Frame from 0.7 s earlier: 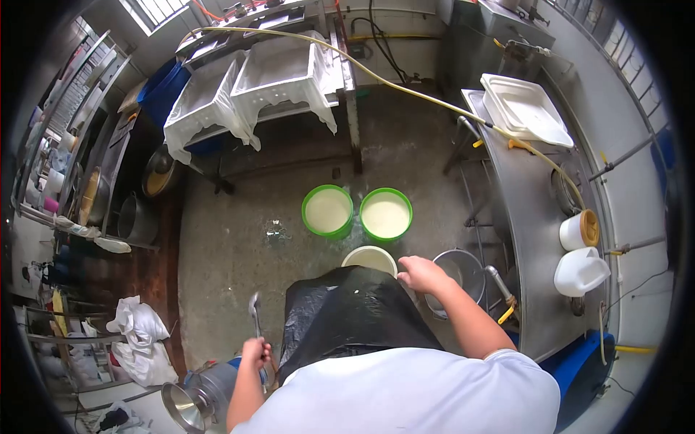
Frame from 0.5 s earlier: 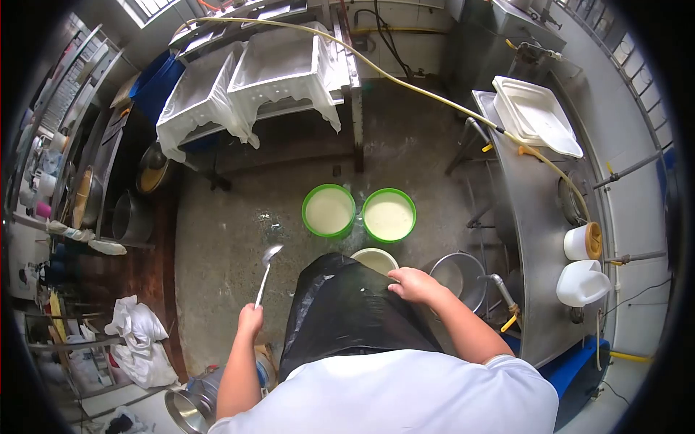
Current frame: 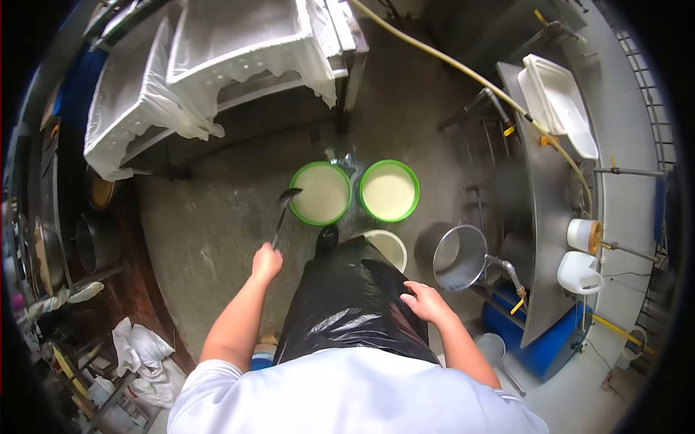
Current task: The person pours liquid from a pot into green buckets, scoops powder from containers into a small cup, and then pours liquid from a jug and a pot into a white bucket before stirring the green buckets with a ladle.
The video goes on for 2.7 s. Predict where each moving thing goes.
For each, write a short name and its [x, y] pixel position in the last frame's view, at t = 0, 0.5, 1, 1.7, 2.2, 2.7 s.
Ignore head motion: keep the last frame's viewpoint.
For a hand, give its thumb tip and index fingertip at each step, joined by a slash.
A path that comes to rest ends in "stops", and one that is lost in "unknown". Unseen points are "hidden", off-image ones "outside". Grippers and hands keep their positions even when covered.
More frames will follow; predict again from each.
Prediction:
metal ladle: [281, 219] [307, 194] [305, 209] [313, 201] [297, 207] [291, 209]
left hand: [276, 247]/[270, 248] [307, 218]/[302, 219] [303, 233]/[296, 234] [314, 221]/[310, 223] [296, 230]/[291, 231] [292, 231]/[288, 236]
right hand: [403, 295]/[408, 280] [395, 304]/[399, 296] [395, 308]/[399, 301] [386, 313]/[391, 306] [383, 300]/[388, 291] [392, 306]/[398, 297]

